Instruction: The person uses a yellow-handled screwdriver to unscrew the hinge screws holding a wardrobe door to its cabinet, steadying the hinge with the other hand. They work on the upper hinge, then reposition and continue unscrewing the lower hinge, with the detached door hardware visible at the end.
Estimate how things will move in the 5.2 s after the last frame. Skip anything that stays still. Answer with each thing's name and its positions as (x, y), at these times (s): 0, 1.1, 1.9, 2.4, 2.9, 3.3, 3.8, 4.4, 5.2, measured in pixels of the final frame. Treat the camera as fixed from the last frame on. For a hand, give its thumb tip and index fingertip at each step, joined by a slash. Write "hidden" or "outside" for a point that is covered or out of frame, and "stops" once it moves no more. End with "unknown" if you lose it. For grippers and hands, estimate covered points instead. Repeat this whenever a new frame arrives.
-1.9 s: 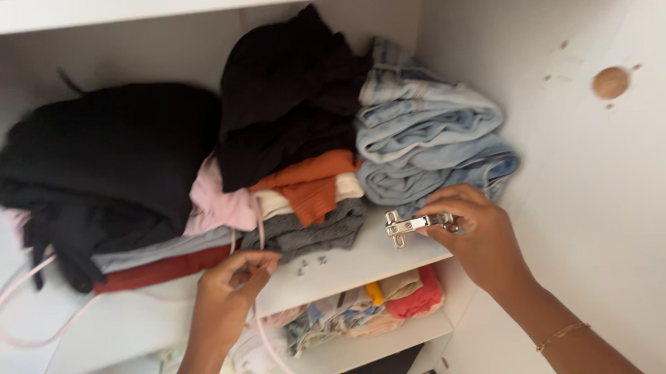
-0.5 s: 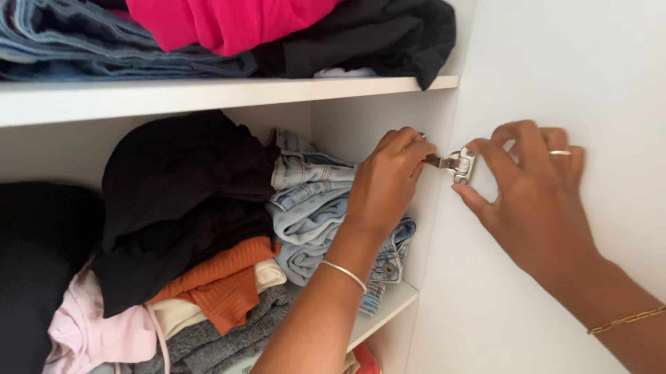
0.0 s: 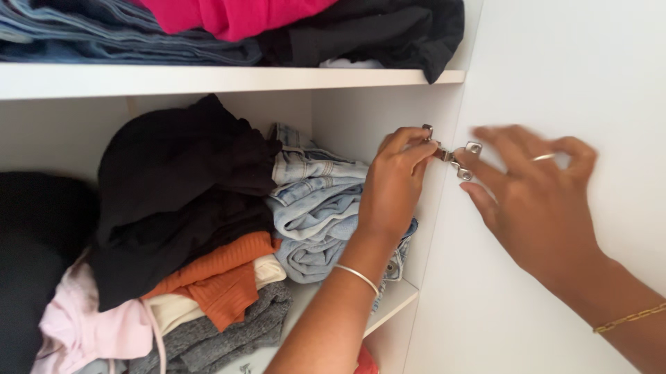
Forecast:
metal cabinet hinge: (450, 157) (438, 152) (424, 144) (424, 143) (418, 141) (418, 142) (416, 139) (414, 130) (412, 133)
left hand: (429, 158)/(437, 144) (406, 213)/(420, 139) (393, 202)/(379, 129) (389, 200)/(386, 131) (386, 195)/(387, 130) (384, 191)/(380, 129) (299, 260)/(300, 248) (220, 359)/(224, 339) (221, 332)/(223, 328)
right hand: (469, 188)/(466, 158) (488, 215)/(466, 179) (439, 163)/(428, 149) (448, 163)/(430, 146) (453, 169)/(424, 144) (450, 180)/(423, 145) (443, 178)/(425, 141) (444, 167)/(421, 131) (456, 170)/(458, 163)

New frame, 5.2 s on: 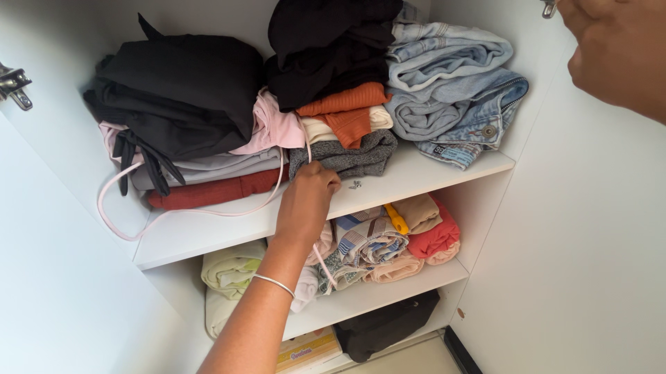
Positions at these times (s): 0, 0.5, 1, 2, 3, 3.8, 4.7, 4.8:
small silver screw: hidden (392, 131) (513, 20) (532, 9) (535, 1) outside hidden hidden
left hand: (335, 186)/(336, 185) (386, 139)/(389, 130) (507, 29)/(506, 26) (529, 11)/(530, 6) (526, 7)/outside (526, 7)/outside (453, 61)/(473, 32) (443, 72)/(463, 45)
right hand: (599, 52)/(605, 44) (572, 62)/(556, 7) (568, 74)/(551, 18) (560, 76)/(547, 19) stops

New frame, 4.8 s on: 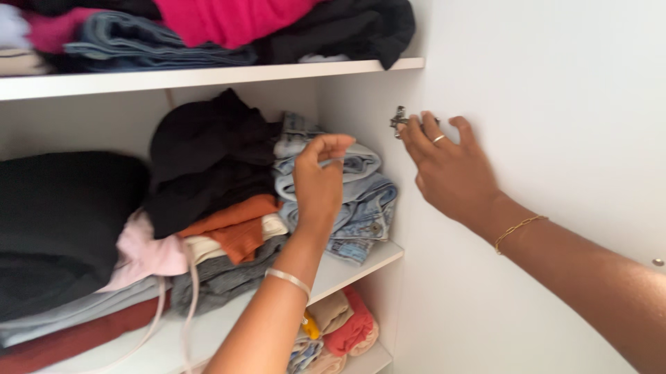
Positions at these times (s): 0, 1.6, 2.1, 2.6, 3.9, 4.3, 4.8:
metal cabinet hinge: (402, 122) hidden (408, 106) (402, 121) stops
yellow-handled screwdriver: (310, 326) hidden (306, 278) (315, 166) (337, 146) (338, 144) (338, 132)
left hand: (336, 165)/(348, 144) (315, 303)/(309, 291) (307, 295)/(305, 295) (323, 177)/(316, 158) (339, 152)/(340, 138) (338, 151)/(342, 136) (329, 140)/(342, 122)

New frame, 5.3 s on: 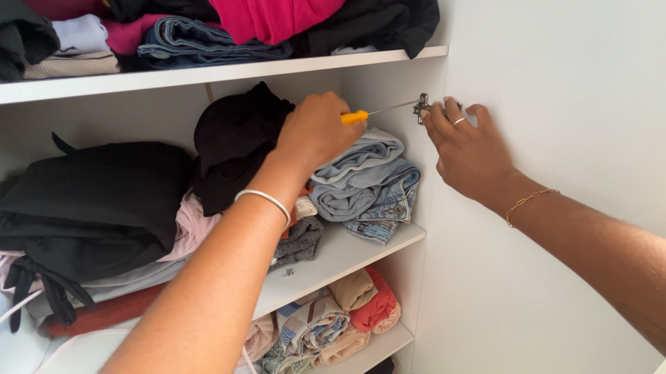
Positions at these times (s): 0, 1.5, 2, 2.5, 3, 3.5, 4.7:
yellow-handled screwdriver: (360, 116) (358, 105) (361, 103) (360, 111) (360, 101) (348, 115) (353, 106)
left hand: (358, 122)/(344, 123) (344, 119)/(346, 108) (353, 104)/(354, 98) (345, 119)/(342, 111) (333, 117)/(349, 100) (340, 124)/(338, 124) (345, 112)/(338, 104)

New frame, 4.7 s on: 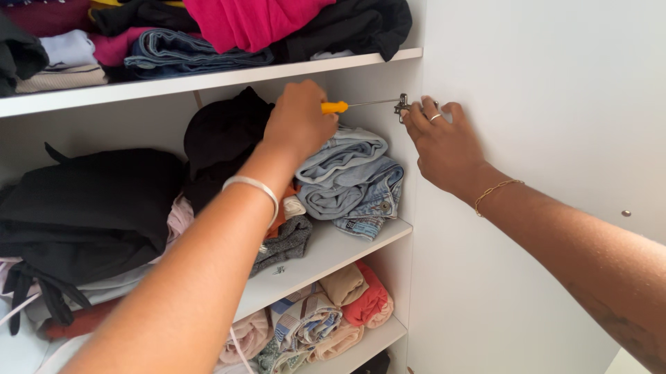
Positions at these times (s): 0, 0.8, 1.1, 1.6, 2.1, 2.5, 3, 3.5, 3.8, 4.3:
yellow-handled screwdriver: (340, 107) (346, 126) (342, 108) (351, 121) (354, 113) (345, 123) (351, 128) (350, 113) (349, 127) (348, 128)
left hand: (332, 113)/(325, 105) (338, 129)/(336, 132) (334, 122)/(333, 120) (342, 119)/(344, 130) (324, 130)/(351, 107) (347, 131)/(348, 129) (357, 129)/(351, 142) (340, 124)/(339, 124) (351, 131)/(341, 145) (347, 129)/(347, 147)

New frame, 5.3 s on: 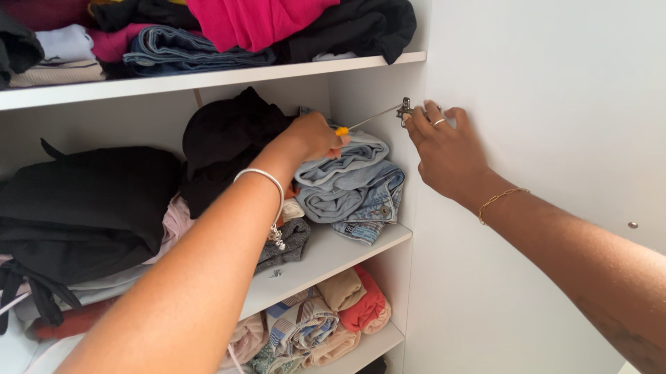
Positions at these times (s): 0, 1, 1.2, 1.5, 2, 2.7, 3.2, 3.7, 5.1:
metal cabinet hinge: (407, 110) (407, 110) (406, 111) (407, 112) (419, 116) stops
yellow-handled screwdriver: (342, 131) (347, 122) (351, 123) (343, 134) (277, 179) (239, 228) (234, 245) (236, 249) (239, 261)
small silver screw: (277, 273) (277, 273) (277, 273) (277, 273) (277, 273) (277, 273) (277, 273) (296, 257) (443, 109)
left hand: (353, 139)/(336, 146) (350, 130)/(335, 129) (349, 133)/(333, 128) (346, 140)/(330, 140) (286, 182)/(275, 195) (244, 235)/(245, 252) (235, 252)/(242, 270) (235, 258)/(244, 275) (240, 264)/(243, 288)
right hand: (428, 155)/(410, 114) (427, 156)/(410, 115) (428, 157)/(410, 115) (439, 157)/(414, 117) (464, 174)/(440, 141) (424, 207)/(414, 188) (305, 268)/(308, 256) (318, 252)/(320, 249) (461, 117)/(459, 108)

